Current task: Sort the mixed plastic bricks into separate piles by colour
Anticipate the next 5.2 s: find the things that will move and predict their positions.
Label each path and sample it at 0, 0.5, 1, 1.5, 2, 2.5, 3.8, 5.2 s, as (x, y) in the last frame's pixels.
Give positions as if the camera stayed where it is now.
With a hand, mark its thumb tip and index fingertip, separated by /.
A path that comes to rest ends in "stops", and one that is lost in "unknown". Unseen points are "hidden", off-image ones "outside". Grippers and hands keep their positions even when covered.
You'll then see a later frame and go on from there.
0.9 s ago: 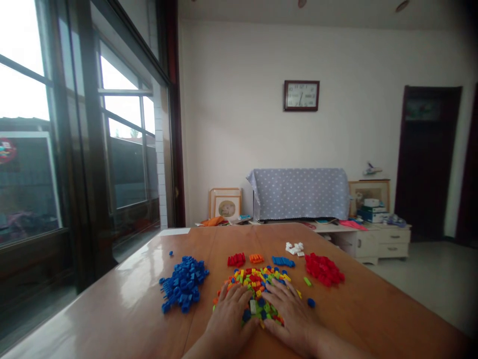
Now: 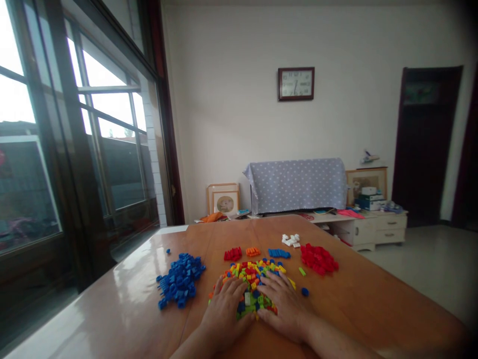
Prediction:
heap of mixed-colour bricks: (252, 287) (252, 289) (251, 289) (256, 290) (265, 291) (265, 290) (249, 286) (249, 286)
left hand: (253, 318)/(253, 287) (256, 324)/(253, 286) (252, 317)/(253, 288) (256, 320)/(252, 286) (247, 302)/(247, 284) (243, 299)/(243, 280) (191, 258)/(193, 257) (233, 264)/(236, 263)
right hand: (261, 316)/(256, 290) (262, 312)/(257, 288) (262, 310)/(258, 286) (276, 288)/(269, 279) (307, 274)/(306, 277) (299, 277)/(297, 279) (265, 250)/(263, 249) (275, 262)/(274, 263)

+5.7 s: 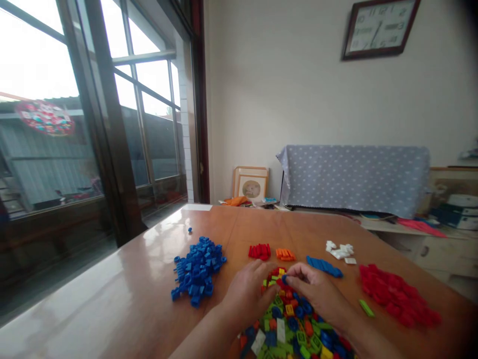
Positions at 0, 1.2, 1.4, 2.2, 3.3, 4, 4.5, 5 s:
left hand: (277, 289)/(281, 270) (271, 281)/(272, 265) (282, 296)/(284, 281) (220, 249)/(217, 249) (275, 292)/(272, 273) (269, 293)/(271, 290) (286, 303)/(286, 288) (273, 282)/(273, 281)
right hand: (287, 277)/(288, 282) (287, 275)/(283, 276) (284, 277)/(279, 274) (309, 260)/(306, 260) (309, 279)/(298, 272) (305, 272)/(297, 262) (287, 279)/(284, 270) (288, 279)/(282, 269)

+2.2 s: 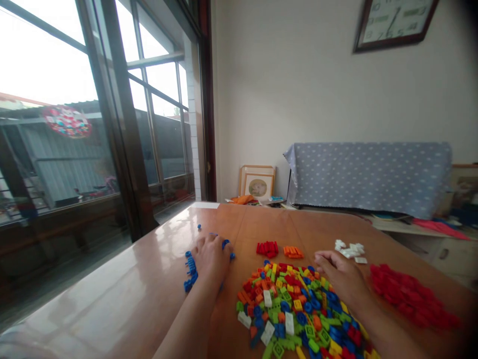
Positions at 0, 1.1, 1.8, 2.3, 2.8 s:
left hand: (229, 244)/(225, 244) (283, 286)/(279, 268) (277, 287)/(279, 284) (294, 296)/(294, 282) (280, 275)/(281, 275)
right hand: (317, 256)/(314, 257) (317, 275)/(305, 268) (312, 268)/(305, 258) (294, 273)/(292, 265) (296, 273)/(290, 264)

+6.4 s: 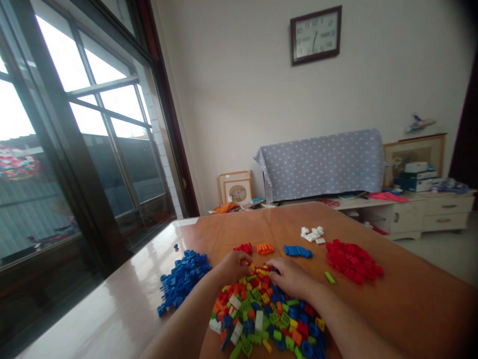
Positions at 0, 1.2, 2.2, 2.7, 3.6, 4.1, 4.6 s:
small red brick: (245, 262) hidden (236, 253) stops
right hand: (271, 274)/(267, 275) (271, 274)/(266, 271) (271, 274)/(268, 276) (270, 274)/(267, 275) (270, 276)/(266, 273) (272, 270)/(267, 268) (268, 270)/(264, 263)

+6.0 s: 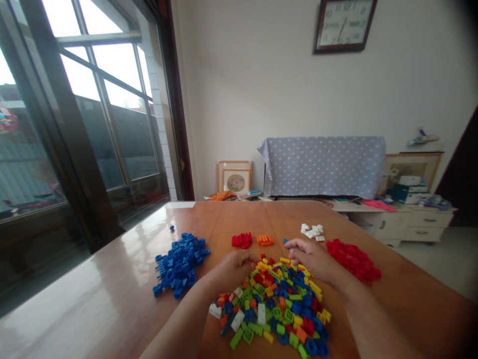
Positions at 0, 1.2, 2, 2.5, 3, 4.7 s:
left hand: (253, 266)/(260, 267) (277, 304)/(272, 264) (260, 278)/(258, 268) (266, 291)/(271, 275) (260, 276)/(262, 270) (256, 253)/(252, 253)

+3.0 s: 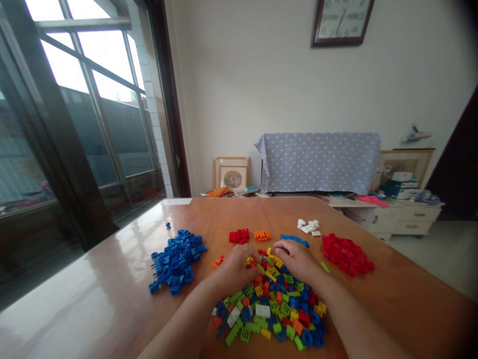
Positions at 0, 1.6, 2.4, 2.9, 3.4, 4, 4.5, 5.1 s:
heap of mixed-colour bricks: (269, 298) (269, 298) (269, 298) (269, 298) (269, 298) (269, 298) (253, 298) (249, 295)
left hand: (257, 271)/(259, 265) (253, 248)/(249, 248) (248, 247)/(247, 248) (233, 235)/(232, 237) (235, 235)/(234, 239) (234, 238)/(235, 239) (239, 246)/(240, 246) (249, 259)/(245, 263)
right hand: (278, 250)/(272, 251) (317, 262)/(322, 268) (312, 256)/(315, 256) (298, 273)/(304, 279) (282, 273)/(282, 275) (281, 254)/(278, 256) (292, 326)/(283, 276) (264, 323)/(258, 275)

